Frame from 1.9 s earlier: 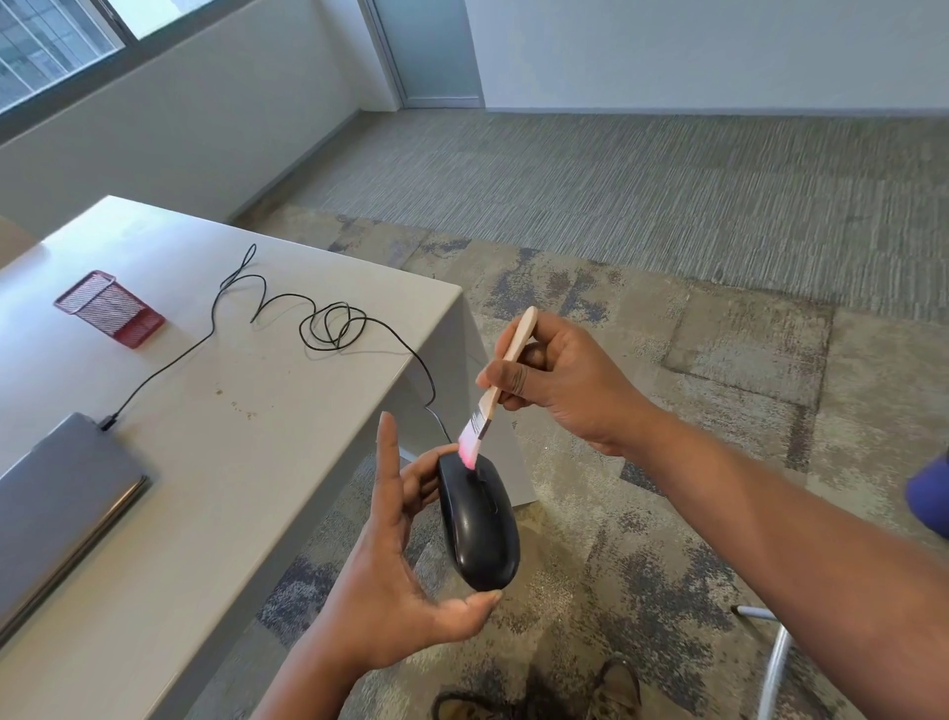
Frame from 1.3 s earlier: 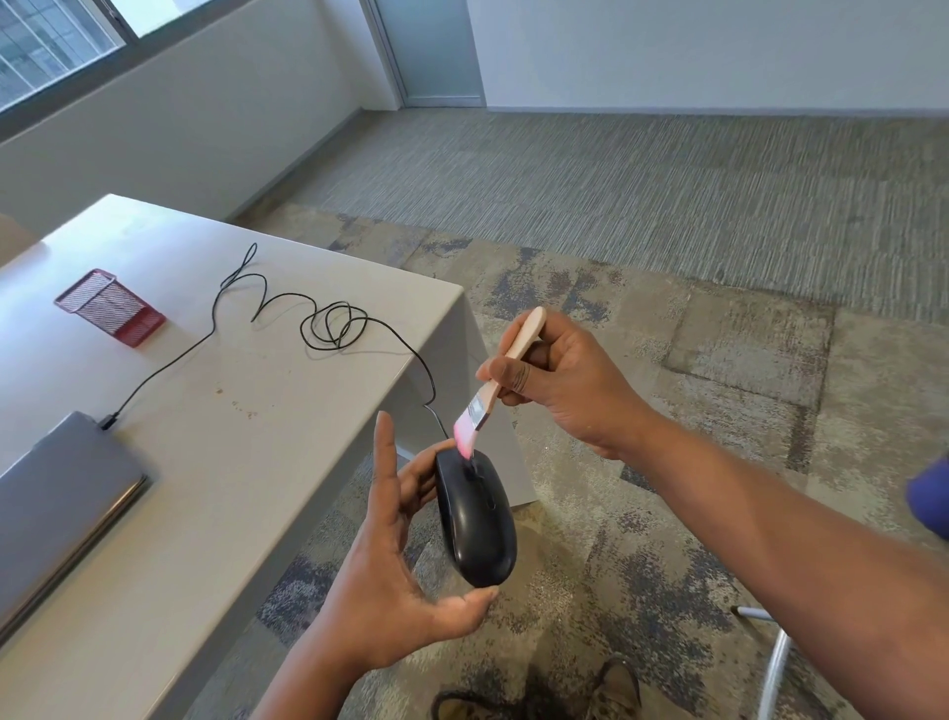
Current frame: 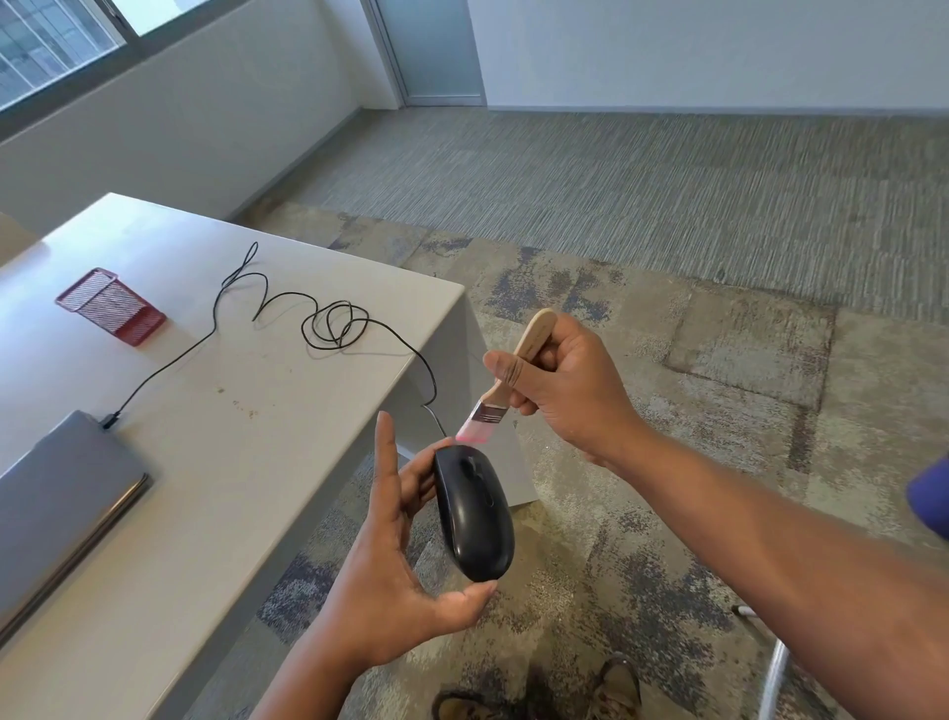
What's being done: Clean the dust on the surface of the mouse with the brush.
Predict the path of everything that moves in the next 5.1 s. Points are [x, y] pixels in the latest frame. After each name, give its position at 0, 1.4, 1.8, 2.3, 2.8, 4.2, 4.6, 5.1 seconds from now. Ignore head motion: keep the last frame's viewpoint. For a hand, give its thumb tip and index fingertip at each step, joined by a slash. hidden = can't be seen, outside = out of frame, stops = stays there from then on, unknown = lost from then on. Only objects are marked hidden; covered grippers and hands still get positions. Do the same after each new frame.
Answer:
black wired mouse: [473, 512] [470, 506] [469, 506] [472, 501] [457, 491] stops
wooden brush with pink bristles: [506, 380] [487, 394] [506, 393] [510, 389] [513, 389] [516, 406] [498, 392] [516, 394]
left hand: [487, 584]/[386, 421] [488, 580]/[382, 424] [493, 578]/[379, 424] [491, 579]/[382, 419] [487, 577]/[367, 412] [473, 568]/[381, 410] [478, 573]/[392, 415] [475, 569]/[389, 414]
right hand: [492, 357]/[528, 366] [475, 388]/[507, 387] [490, 381]/[521, 382] [506, 364]/[526, 371] [517, 373]/[535, 366] [520, 390]/[536, 379] [507, 375]/[519, 365] [514, 374]/[526, 358]

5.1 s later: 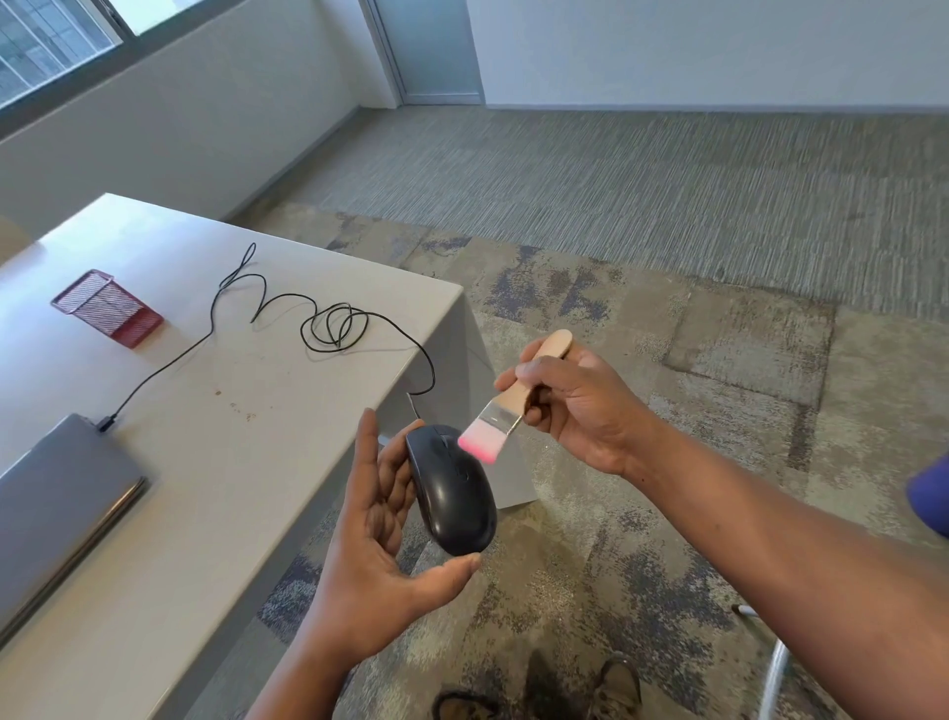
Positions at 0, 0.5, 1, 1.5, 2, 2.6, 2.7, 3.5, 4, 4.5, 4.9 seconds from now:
black wired mouse: [452, 490] [448, 487] [456, 494] [464, 501] [466, 500] [455, 495] [460, 497] [465, 500] [468, 509] [471, 519] [469, 518]
wooden brush with pink bristles: [516, 396] [525, 395] [500, 407] [505, 366] [491, 393] [521, 379] [514, 382] [514, 382] [518, 378] [514, 385] [516, 388]
left hand: [475, 573]/[387, 417] [473, 573]/[384, 419] [477, 576]/[394, 420] [484, 585]/[400, 423] [484, 581]/[402, 419] [476, 581]/[397, 419] [479, 583]/[403, 419] [484, 581]/[405, 419] [478, 594]/[412, 427] [486, 605]/[412, 433] [483, 607]/[415, 434]
right hand: [514, 376]/[526, 359] [527, 374]/[541, 365] [485, 379]/[507, 362] [488, 357]/[515, 342] [495, 368]/[513, 363] [530, 354]/[542, 357] [529, 353]/[539, 357] [521, 345]/[528, 348] [524, 340]/[530, 348] [521, 348]/[528, 352] [518, 356]/[530, 358]

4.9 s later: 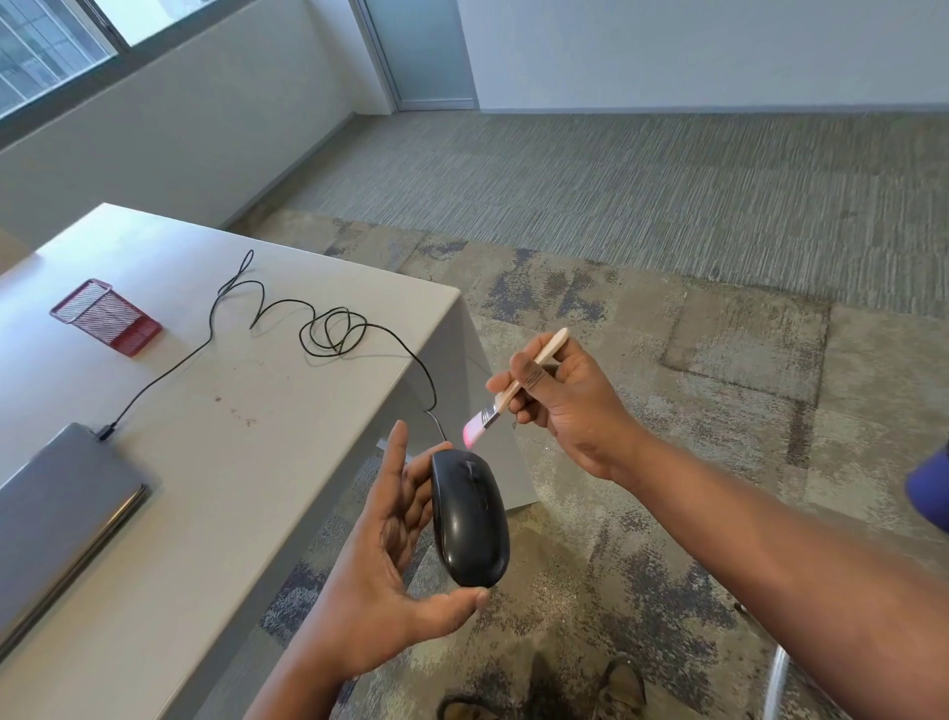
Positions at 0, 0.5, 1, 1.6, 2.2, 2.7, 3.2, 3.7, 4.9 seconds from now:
black wired mouse: [470, 518] [440, 484] [445, 491] [445, 484] [436, 467] [433, 455] [436, 455] [453, 469] [432, 473]
wooden brush with pink bristles: [515, 389] [525, 399] [467, 452] [468, 430] [495, 451] [532, 420] [528, 399] [523, 375] [465, 451]
left hand: [486, 606]/[415, 436] [468, 566]/[383, 419] [472, 559]/[382, 418] [479, 551]/[378, 409] [479, 533]/[377, 405] [467, 522]/[373, 402] [469, 529]/[393, 404] [461, 550]/[403, 410] [467, 542]/[384, 408]
right hand: [515, 356]/[527, 359] [533, 363]/[543, 371] [471, 432]/[479, 416] [464, 428]/[471, 409] [492, 442]/[495, 431] [530, 402]/[532, 391] [543, 380]/[545, 371] [533, 355]/[541, 350] [460, 437]/[466, 419]

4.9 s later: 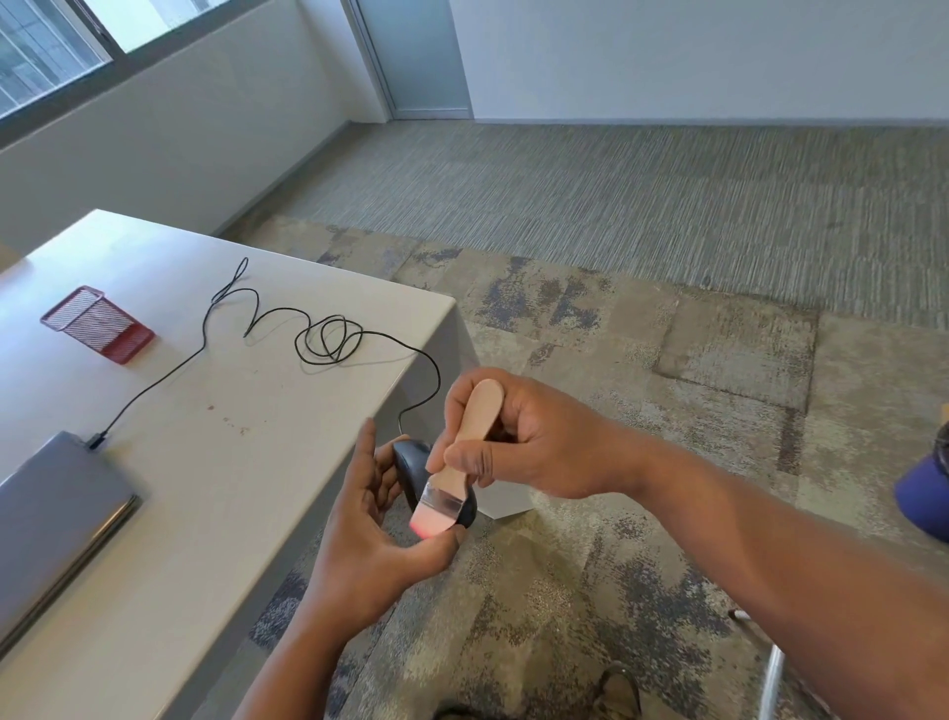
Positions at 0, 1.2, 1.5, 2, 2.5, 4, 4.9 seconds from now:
black wired mouse: [427, 482] [449, 498] [442, 490] [441, 489] [444, 485] [437, 490] [425, 489]
wooden brush with pink bristles: [460, 460] [511, 400] [516, 401] [478, 387] [485, 377] [508, 435] [490, 387]
left hand: [461, 551]/[379, 417] [467, 576]/[379, 424] [464, 567]/[378, 419] [467, 562]/[377, 413] [465, 557]/[381, 410] [460, 566]/[368, 421] [451, 567]/[359, 420]
right hand: [455, 446]/[461, 428] [515, 381]/[525, 377] [518, 385]/[529, 381] [476, 369]/[487, 358] [490, 363]/[496, 352] [501, 409]/[504, 397] [496, 368]/[501, 363]

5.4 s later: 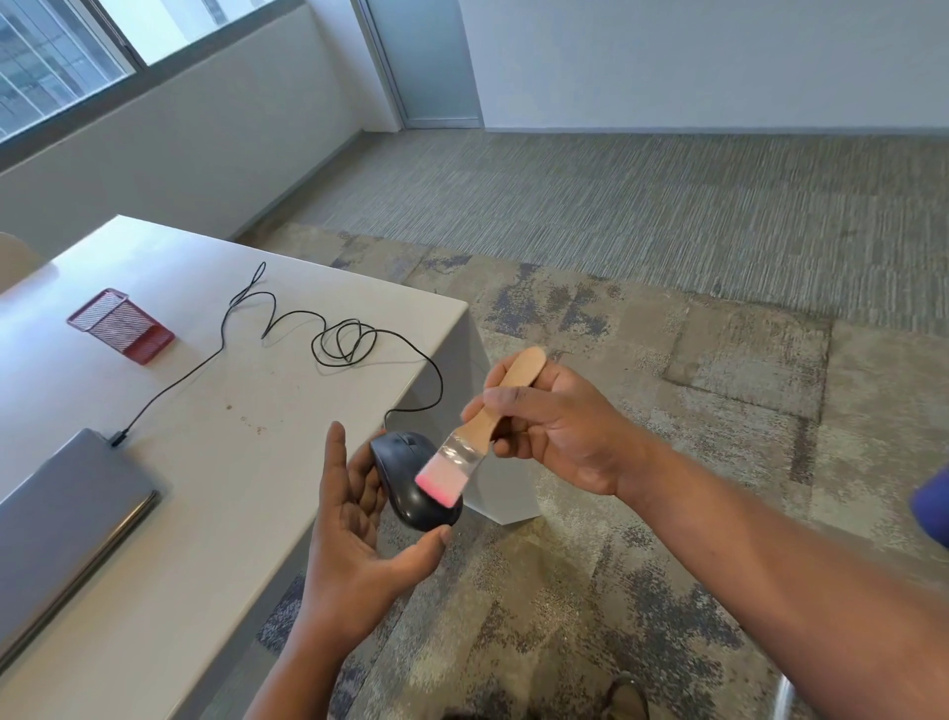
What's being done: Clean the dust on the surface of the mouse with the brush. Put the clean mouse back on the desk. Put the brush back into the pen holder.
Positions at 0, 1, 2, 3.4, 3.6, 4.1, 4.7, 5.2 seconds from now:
black wired mouse: [414, 480] [329, 374] [332, 342] stops
wooden brush with pink bristles: [480, 428] [415, 412] [308, 324] [309, 304] [310, 304] [284, 269] [113, 266] [79, 274]
left hand: [448, 553]/[354, 422] [351, 416]/[243, 345] [334, 358]/[247, 313] [330, 345]/[211, 293] [330, 345]/[213, 293] [276, 345]/[193, 312] [111, 363]/[41, 343] [136, 346]/[63, 324]
right hand: [484, 402]/[490, 394] [388, 380]/[386, 388] [292, 348]/[320, 337] [294, 352]/[324, 316] [295, 350]/[325, 316] [273, 266]/[299, 281] [95, 226]/[105, 246] [81, 272]/[81, 269]

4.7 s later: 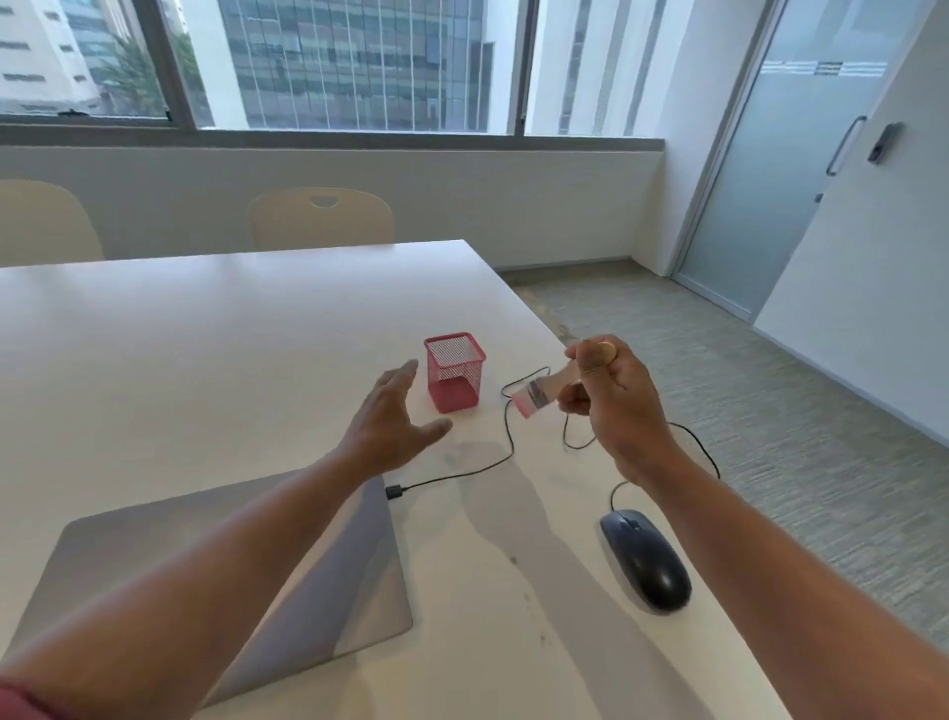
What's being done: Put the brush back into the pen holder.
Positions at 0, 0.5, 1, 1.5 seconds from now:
wooden brush with pink bristles: [562, 380] [488, 332] [459, 355] [457, 363]
left hand: [450, 424]/[410, 360] [456, 401]/[417, 337] [451, 406]/[438, 361] [450, 407]/[439, 360]
right hand: [584, 342]/[569, 358] [491, 332]/[492, 329] [466, 349]/[460, 347] [466, 358]/[454, 356]

